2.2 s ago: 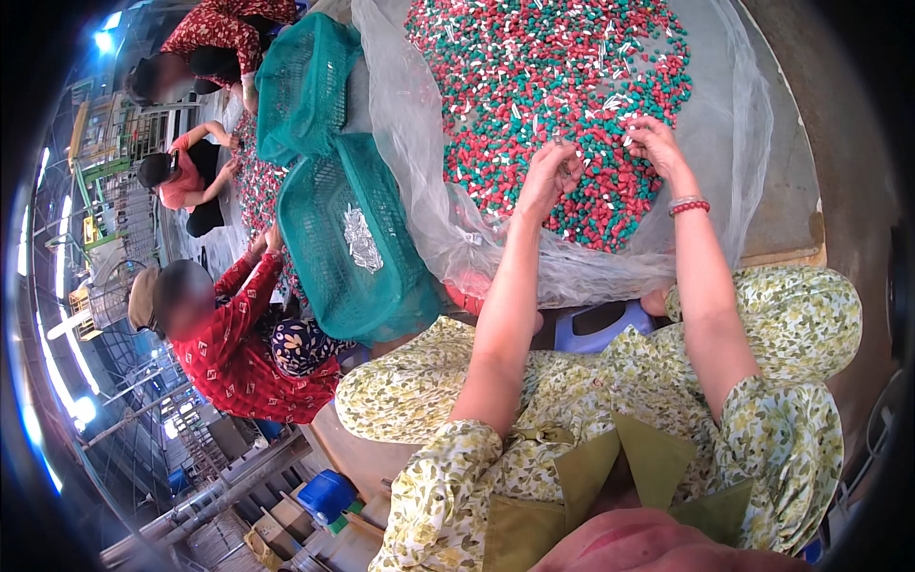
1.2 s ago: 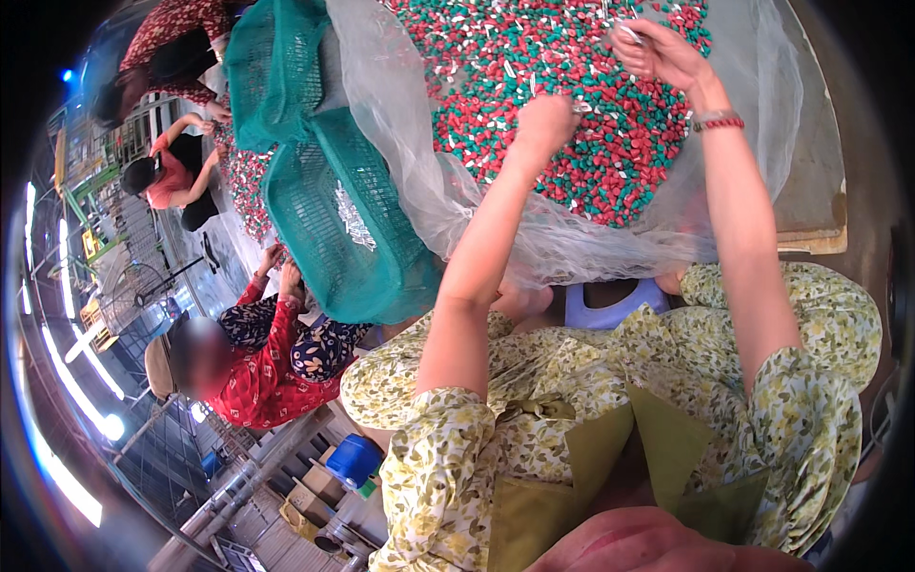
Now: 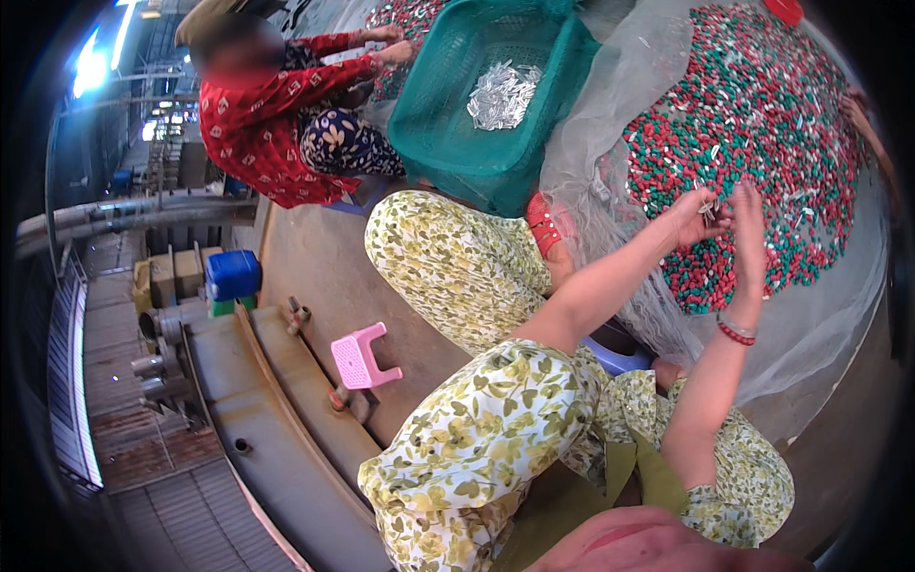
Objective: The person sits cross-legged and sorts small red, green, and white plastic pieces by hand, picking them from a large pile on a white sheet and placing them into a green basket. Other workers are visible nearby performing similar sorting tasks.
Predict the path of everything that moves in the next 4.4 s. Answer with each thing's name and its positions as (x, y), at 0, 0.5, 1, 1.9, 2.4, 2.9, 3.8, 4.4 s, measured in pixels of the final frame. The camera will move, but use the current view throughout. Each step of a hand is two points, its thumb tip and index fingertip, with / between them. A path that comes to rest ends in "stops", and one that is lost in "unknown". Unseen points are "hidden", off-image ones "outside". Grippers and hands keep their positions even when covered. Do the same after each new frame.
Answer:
bunch of small silver strips: (711, 213) (521, 39) hidden hidden hidden hidden hidden hidden
bunch of small silver strips: hidden hidden hidden hidden hidden hidden (744, 212) (727, 238)
blue plastic stool: (618, 356) (618, 356) (618, 356) (608, 361) (604, 340) (615, 340) stops
left hand: (711, 191)/(720, 199) (518, 61)/(552, 39) (705, 364)/(698, 364) (610, 369)/(603, 365) (636, 367)/(628, 359) (709, 139)/(706, 131) (703, 100)/(709, 103) (712, 206)/(710, 185)
right hand: (739, 191)/(739, 181) (786, 156)/(783, 134) (834, 253)/(820, 212) (833, 334)/(831, 300) (828, 363)/(832, 322) (837, 312)/(838, 273) (735, 179)/(736, 182) (739, 216)/(738, 206)

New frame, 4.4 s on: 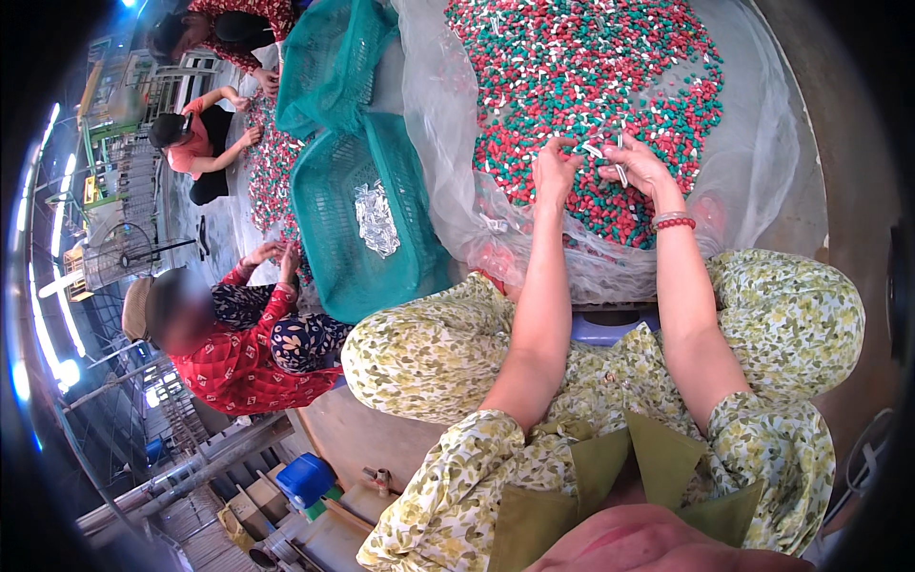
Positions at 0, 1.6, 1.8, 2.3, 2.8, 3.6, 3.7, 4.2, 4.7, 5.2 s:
bunch of small silver strips: (619, 169) (611, 175) (610, 170) (687, 116) (614, 113) (674, 133) (666, 120) (487, 141) hidden hidden
left hand: (584, 160)/(570, 145) (594, 166)/(585, 152) (574, 131)/(568, 132) (616, 171)/(604, 162) (592, 122)/(582, 127) (598, 127)/(596, 124) (585, 110)/(586, 113) (469, 139)/(468, 123) (380, 167)/(361, 162) (636, 123)/(636, 116)
right hand: (610, 144)/(605, 136) (612, 189)/(621, 179) (604, 183)/(614, 182) (694, 105)/(688, 112) (620, 115)/(614, 109) (674, 104)/(662, 102) (661, 97)/(650, 97) (565, 65)/(554, 66) (667, 105)/(676, 97) (589, 147)/(592, 134)

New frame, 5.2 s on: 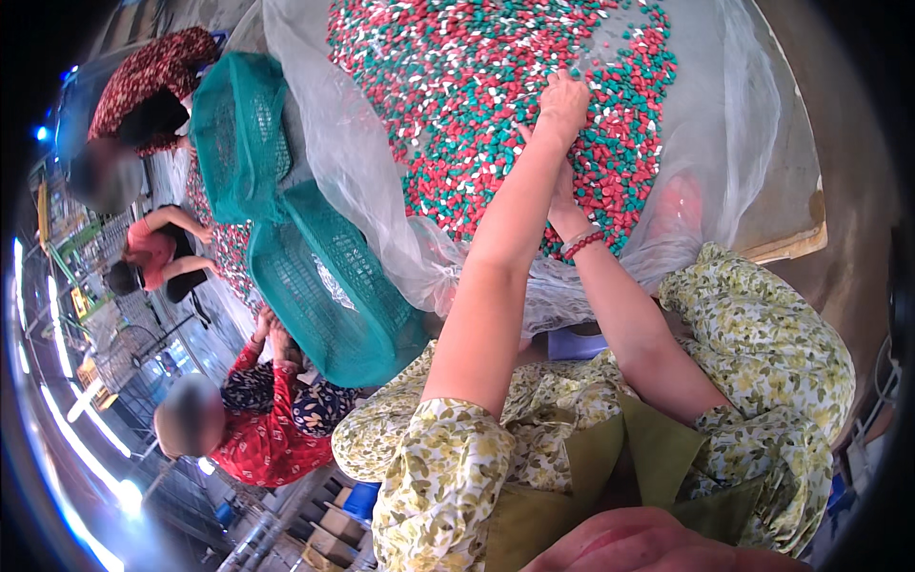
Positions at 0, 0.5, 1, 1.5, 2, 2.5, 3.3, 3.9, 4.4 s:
left hand: (571, 104)/(569, 94) (576, 105)/(562, 87) (501, 88)/(509, 80) (524, 118)/(520, 110) (518, 131)/(514, 120) (473, 147)/(467, 147) (474, 115)/(476, 113) (606, 124)/(597, 112) (548, 138)/(543, 132)
right hand: (522, 159)/(521, 139) (498, 190)/(497, 164) (540, 145)/(534, 119) (622, 105)/(616, 87) (590, 123)/(600, 95) (541, 122)/(532, 101) (583, 120)/(587, 113) (643, 79)/(640, 77) (585, 117)/(587, 104)

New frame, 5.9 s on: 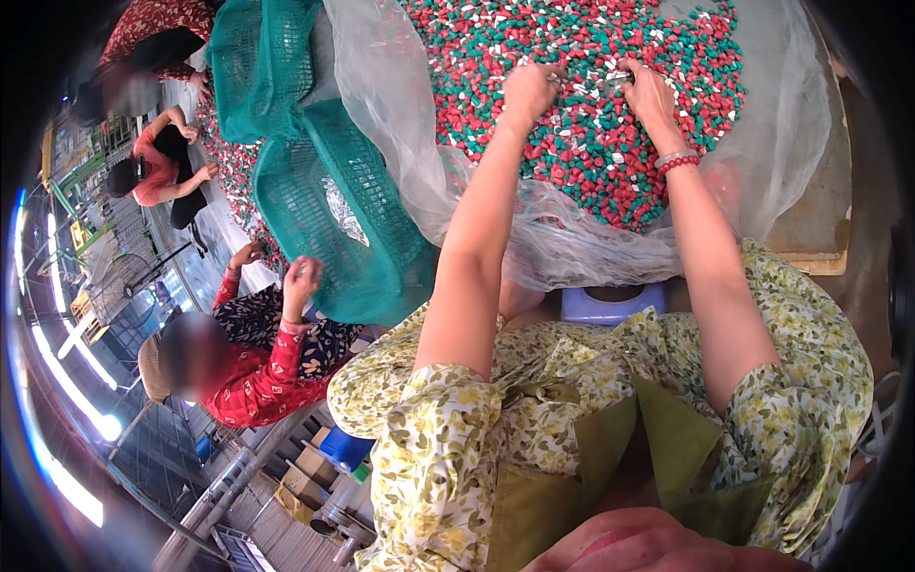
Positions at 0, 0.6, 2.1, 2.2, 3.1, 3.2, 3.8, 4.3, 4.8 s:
bunch of small silver strips: (622, 76) (622, 75) (679, 88) (671, 90) hidden hidden (639, 46) (411, 140) hidden
left hand: (558, 84)/(560, 78) (591, 94)/(576, 88) (608, 96)/(608, 86) (616, 103)/(616, 89) (649, 76)/(645, 77) (652, 79)/(648, 78) (560, 90)/(560, 92) (373, 151)/(374, 137) (338, 180)/(323, 172)
right hand: (627, 80)/(624, 64) (619, 78)/(628, 76) (675, 65)/(676, 68) (663, 66)/(665, 70) (681, 67)/(672, 63) (683, 65)/(674, 62) (634, 45)/(623, 32) (415, 109)/(387, 96) (827, 75)/(811, 44)

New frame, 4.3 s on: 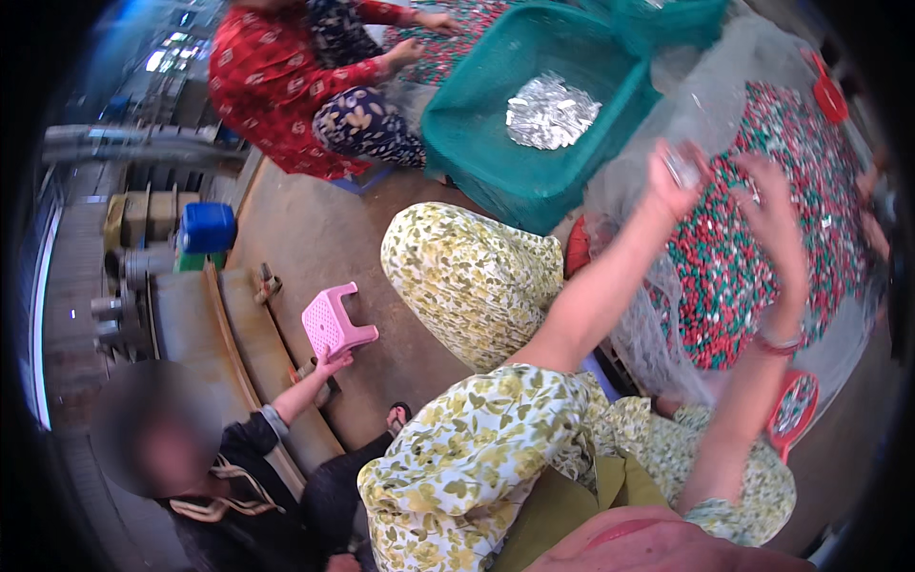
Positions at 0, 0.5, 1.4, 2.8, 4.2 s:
left hand: (652, 133)/(678, 138) (625, 108)/(628, 92) (711, 311)/(721, 300) (740, 301)/(739, 303) (701, 305)/(708, 295)
right hand: (745, 188)/(744, 163) (827, 413)/(835, 396) (773, 438)/(779, 436) (790, 441)/(787, 439) (770, 439)/(772, 446)

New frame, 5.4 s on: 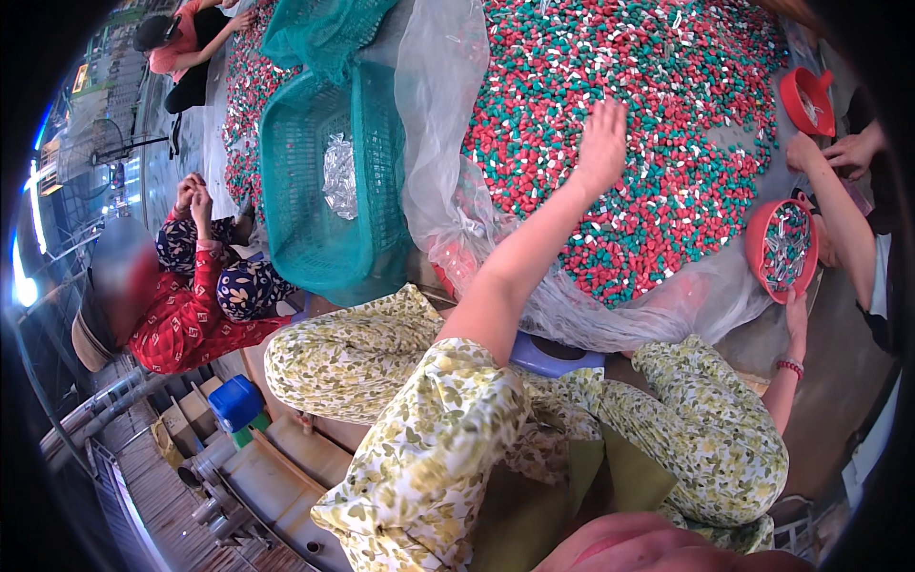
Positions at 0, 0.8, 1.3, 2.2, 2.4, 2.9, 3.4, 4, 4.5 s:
red plastic scoop: (783, 250) (776, 263) (759, 293) (653, 180) (606, 124) outside (826, 171) (765, 420) (760, 373)
left hand: (612, 144)/(615, 111) (548, 198)/(560, 172) (537, 232)/(541, 203) (597, 269)/(609, 237) (615, 261)/(625, 229) (594, 247)/(598, 223) (618, 260)/(630, 234) (611, 239)/(617, 218) (593, 216)/(596, 206)
right hand: (792, 281)/(800, 283) (771, 280)/(762, 286) (768, 271)/(765, 266) (745, 140)/(743, 102) (739, 111)/(728, 66) (775, 88)/(741, 21) (795, 237)/(831, 187) (718, 394)/(718, 395) (742, 424)/(748, 419)

